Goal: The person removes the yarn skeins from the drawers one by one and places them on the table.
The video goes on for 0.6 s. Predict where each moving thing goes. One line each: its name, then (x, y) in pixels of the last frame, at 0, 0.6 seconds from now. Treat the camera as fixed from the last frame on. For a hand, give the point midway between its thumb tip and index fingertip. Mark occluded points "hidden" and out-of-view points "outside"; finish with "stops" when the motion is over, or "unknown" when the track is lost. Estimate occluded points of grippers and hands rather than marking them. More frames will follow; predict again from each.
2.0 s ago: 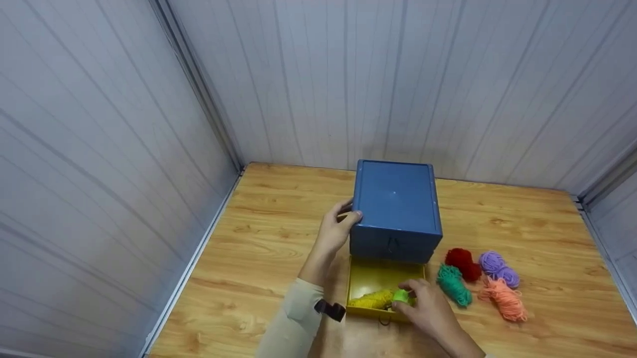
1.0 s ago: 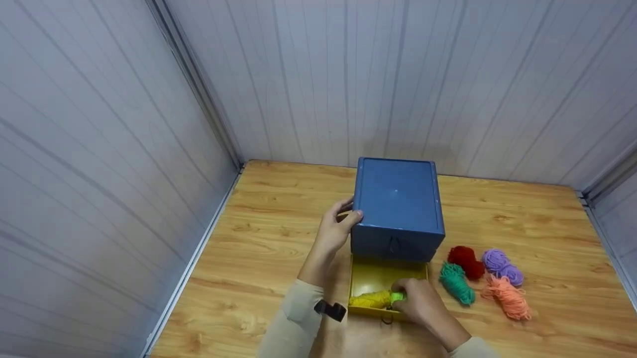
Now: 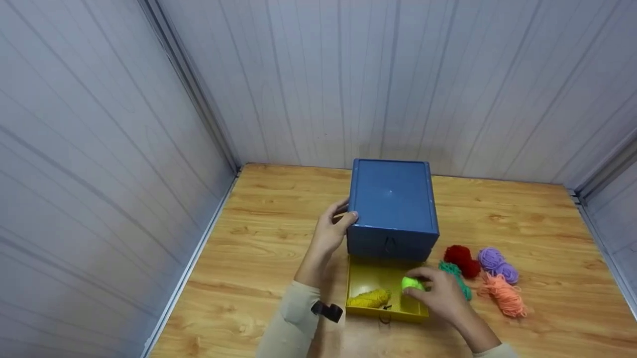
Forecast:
lime green yarn ball: (412, 285) (440, 284)
right hand: (401, 282) (429, 278)

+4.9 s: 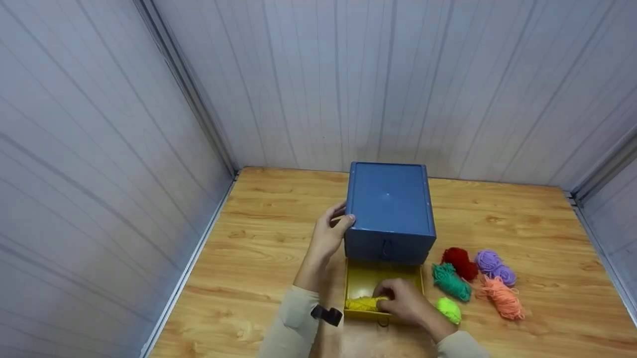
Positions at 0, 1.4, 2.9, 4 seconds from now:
yellow yarn skein: (366, 304) (391, 287) (463, 296) (485, 314)
right hand: (372, 299) (397, 282) (475, 293) (495, 314)

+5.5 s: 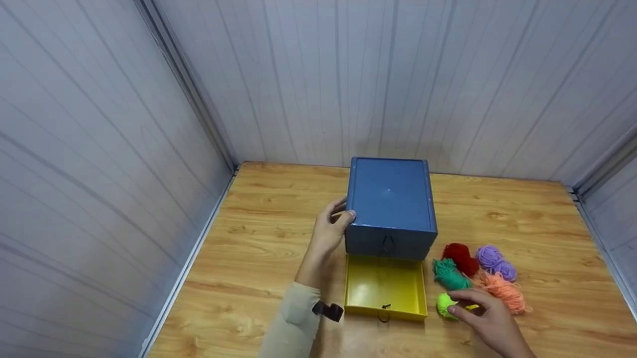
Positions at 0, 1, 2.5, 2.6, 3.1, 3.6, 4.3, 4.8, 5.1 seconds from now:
yellow plastic drawer: (386, 287) (386, 287) (386, 287) (385, 287) (385, 287) (385, 286) (385, 273) (385, 267) (384, 264)
right hand: (444, 297) (410, 313) (376, 329) (375, 329) (374, 328) (375, 327) (376, 308) (376, 299) (376, 292)

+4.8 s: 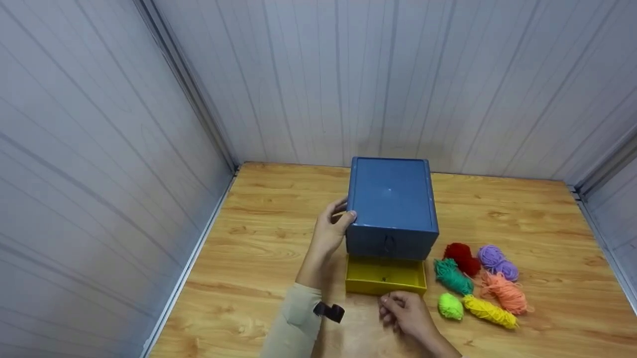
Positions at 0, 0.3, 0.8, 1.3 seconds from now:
right hand: (377, 299) (377, 293) (379, 281) (381, 275)

